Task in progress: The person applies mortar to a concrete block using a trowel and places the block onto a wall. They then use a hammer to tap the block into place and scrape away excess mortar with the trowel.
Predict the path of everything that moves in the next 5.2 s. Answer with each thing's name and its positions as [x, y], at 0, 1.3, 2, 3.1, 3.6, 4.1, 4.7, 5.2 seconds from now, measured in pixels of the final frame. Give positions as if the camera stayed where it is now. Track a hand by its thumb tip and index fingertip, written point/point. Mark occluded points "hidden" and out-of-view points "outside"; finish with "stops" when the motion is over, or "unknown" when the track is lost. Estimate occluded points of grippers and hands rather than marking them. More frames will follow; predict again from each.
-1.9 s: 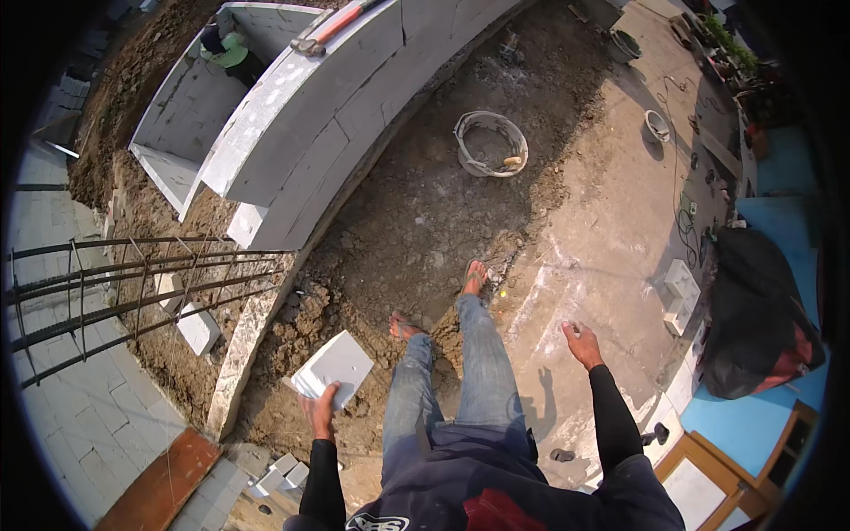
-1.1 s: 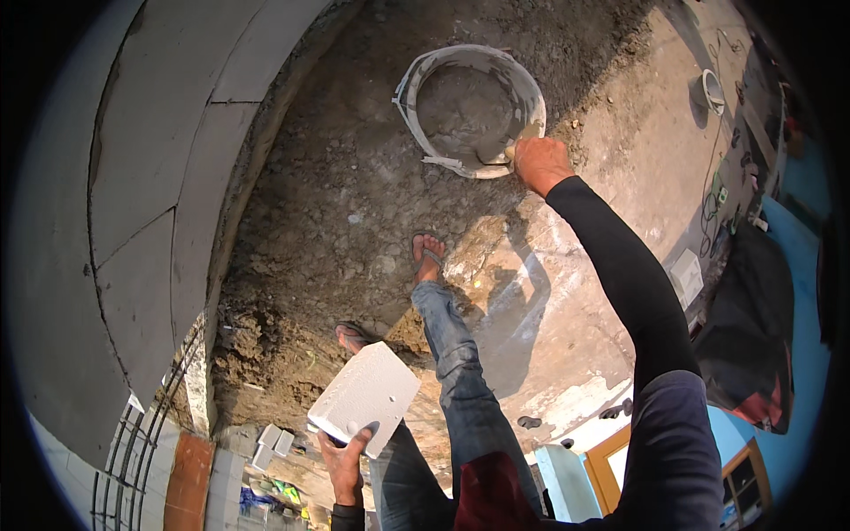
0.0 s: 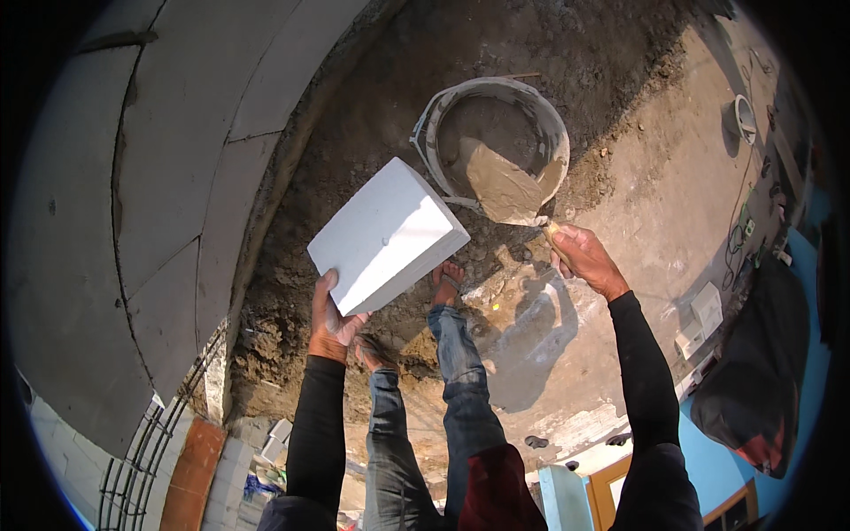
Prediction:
small white concrete block: [388, 238] [405, 266] [405, 273] [385, 283] [385, 299] [387, 323] [398, 327] [376, 310]
wooden-handled trowel: [521, 203] [511, 253] [520, 284] [495, 313] [479, 313] [478, 290] [485, 270] [493, 355]
left hand: [329, 272]/[353, 255] [327, 283]/[379, 278] [343, 305]/[367, 290] [327, 314]/[359, 304] [326, 322]/[364, 316] [324, 328]/[354, 326] [321, 337]/[359, 325] [310, 329]/[346, 327]
right hand: [555, 235]/[545, 244] [547, 290]/[556, 265] [546, 311]/[552, 292] [539, 341]/[544, 315] [526, 362]/[539, 330] [521, 331]/[534, 300] [518, 307]/[531, 284] [538, 384]/[540, 358]

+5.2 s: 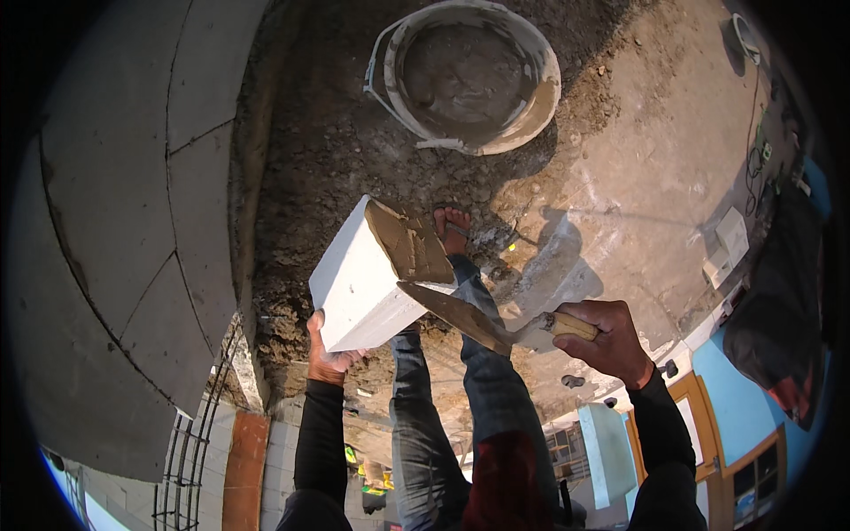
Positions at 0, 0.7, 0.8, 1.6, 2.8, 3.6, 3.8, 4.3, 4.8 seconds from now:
small white concrete block: [377, 276] [377, 278] [376, 279] [385, 279] [364, 184] [388, 215] [393, 220] [387, 225] [374, 226]
wooden-handled trowel: [489, 332] [512, 232] [516, 223] [507, 153] [484, 243] [465, 199] [497, 171] [488, 178] [462, 276]
left hand: [310, 310]/[350, 299] [345, 329]/[325, 286] [345, 329]/[325, 286] [372, 337]/[328, 279] [369, 249]/[299, 166] [390, 279]/[329, 211] [386, 289]/[327, 224] [381, 291]/[325, 226] [379, 283]/[321, 218]
right hand: [557, 345]/[558, 313] [559, 282]/[547, 280] [560, 279]/[548, 277] [551, 177]/[562, 164] [560, 242]/[563, 206] [537, 241]/[548, 206] [543, 204]/[555, 180] [524, 209]/[537, 192] [522, 302]/[524, 269]

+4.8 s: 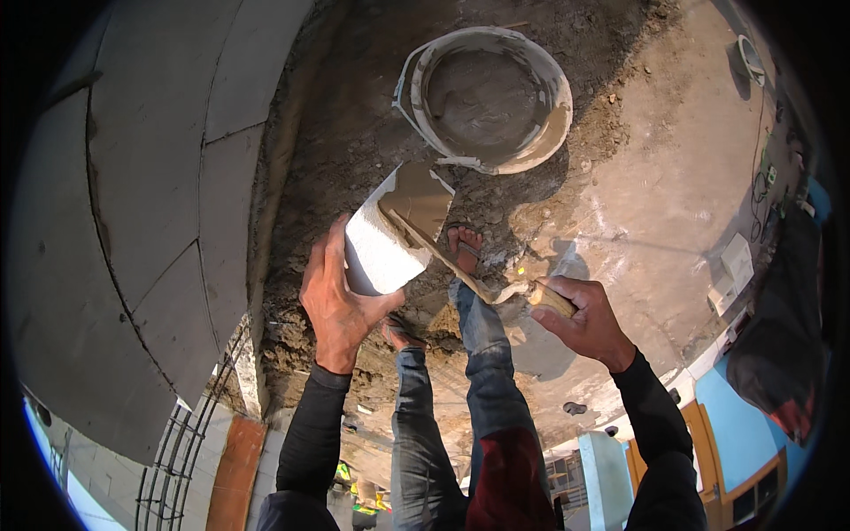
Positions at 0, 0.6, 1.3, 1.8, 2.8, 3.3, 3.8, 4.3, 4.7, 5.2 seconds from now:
small white concrete block: [396, 230] [404, 234] [403, 246] [402, 258] [403, 269] [406, 260] [405, 254] [406, 274] [376, 304] [342, 390]
wooden-handled trowel: [475, 284] [527, 268] [523, 270] [457, 317] [500, 279] [504, 256] [458, 297] [565, 187] [542, 144] [541, 138]
left hand: [395, 286]/[347, 217] [415, 292]/[351, 226] [402, 307]/[338, 242] [404, 316]/[354, 247] [400, 320]/[349, 256] [404, 314]/[363, 245] [408, 310]/[369, 238] [412, 326]/[361, 268] [399, 346]/[339, 301] [364, 430]/[296, 393]
right hand: [532, 311]/[535, 281] [563, 317]/[548, 320] [564, 309]/[570, 287] [524, 351]/[531, 317] [543, 315]/[550, 286] [541, 287]/[552, 267] [519, 338]/[524, 302] [600, 231]/[608, 212] [560, 123]/[563, 125] [556, 148]/[564, 96]

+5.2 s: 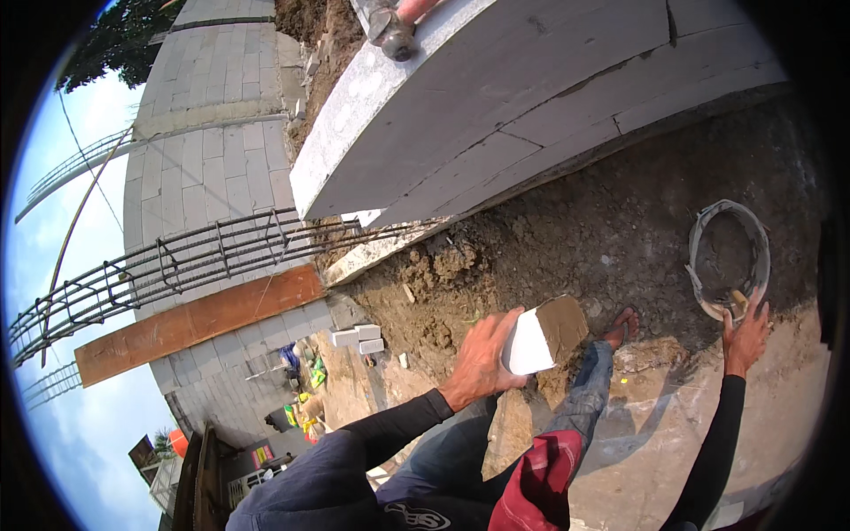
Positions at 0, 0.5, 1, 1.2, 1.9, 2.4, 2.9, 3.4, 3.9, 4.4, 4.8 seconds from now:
small white concrete block: [545, 336] [297, 361] [227, 228] [246, 211] [266, 208] [274, 208] [314, 207] [348, 201] [353, 199] [345, 203] [344, 206]
left hand: [518, 375]/[515, 309] [299, 387]/[283, 317] [226, 245]/[204, 177] [243, 225]/[224, 165] [267, 225]/[247, 170] [272, 228]/[249, 168] [307, 227]/[289, 165] [348, 224]/[329, 173] [355, 224]/[336, 177] [347, 233]/[327, 174] [349, 237]/[327, 175]
right hand: [734, 318]/[760, 292] [610, 477]/[646, 478] [559, 452]/[595, 462] [565, 469]/[596, 484] [564, 464]/[596, 478] [563, 471]/[595, 486] [563, 470]/[593, 486] [557, 481]/[586, 498] [544, 482]/[576, 497] [574, 400]/[642, 394] [586, 2]/outside

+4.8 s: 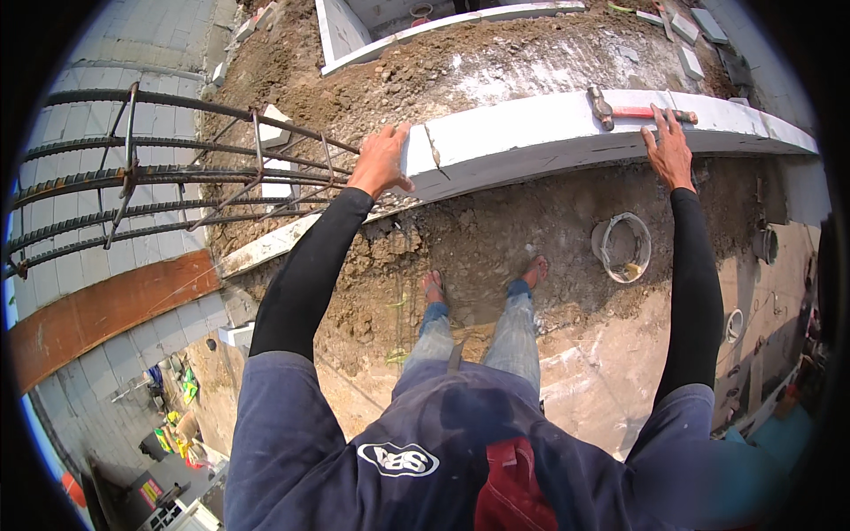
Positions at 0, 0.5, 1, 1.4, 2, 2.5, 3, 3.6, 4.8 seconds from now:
red-handled hammer: [635, 113] [635, 113] [495, 167] [430, 157] [443, 167] [440, 171] [443, 83] [431, 114] [418, 104]
left hand: [406, 189]/[406, 125] [429, 281]/[405, 267] [397, 171]/[404, 173] [401, 175]/[407, 180] [399, 177]/[405, 179] [399, 178]/[406, 183] [399, 186]/[401, 194] [399, 207]/[403, 209] [400, 192]/[404, 199]
right hand: [645, 131]/[652, 107] [649, 118]/[647, 103] [531, 194]/[540, 191] [466, 179]/[476, 169] [478, 190]/[480, 173] [475, 194]/[479, 178] [476, 98]/[484, 98] [446, 117]/[461, 118] [449, 114]/[455, 109]

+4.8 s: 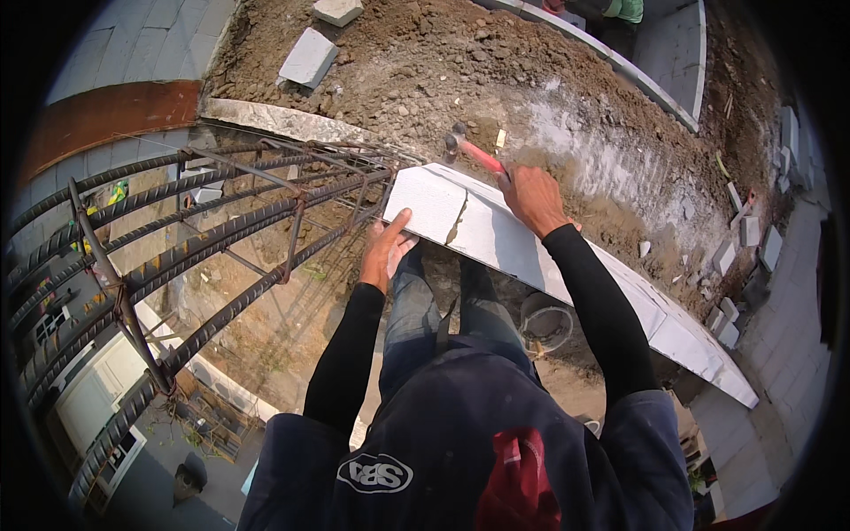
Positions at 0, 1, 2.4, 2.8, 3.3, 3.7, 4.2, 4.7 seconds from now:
red-handled hammer: [483, 158] [489, 216] [520, 156] [496, 162] [473, 228] [483, 226] [480, 230] [477, 231]
left hand: [405, 215]/[405, 208] [429, 189]/[419, 195] [472, 191]/[442, 205] [429, 192]/[399, 194] stops
right hand: [502, 180]/[511, 175] [509, 246]/[512, 228] [509, 157]/[510, 157] [513, 185]/[523, 173] [504, 251]/[509, 232] stops

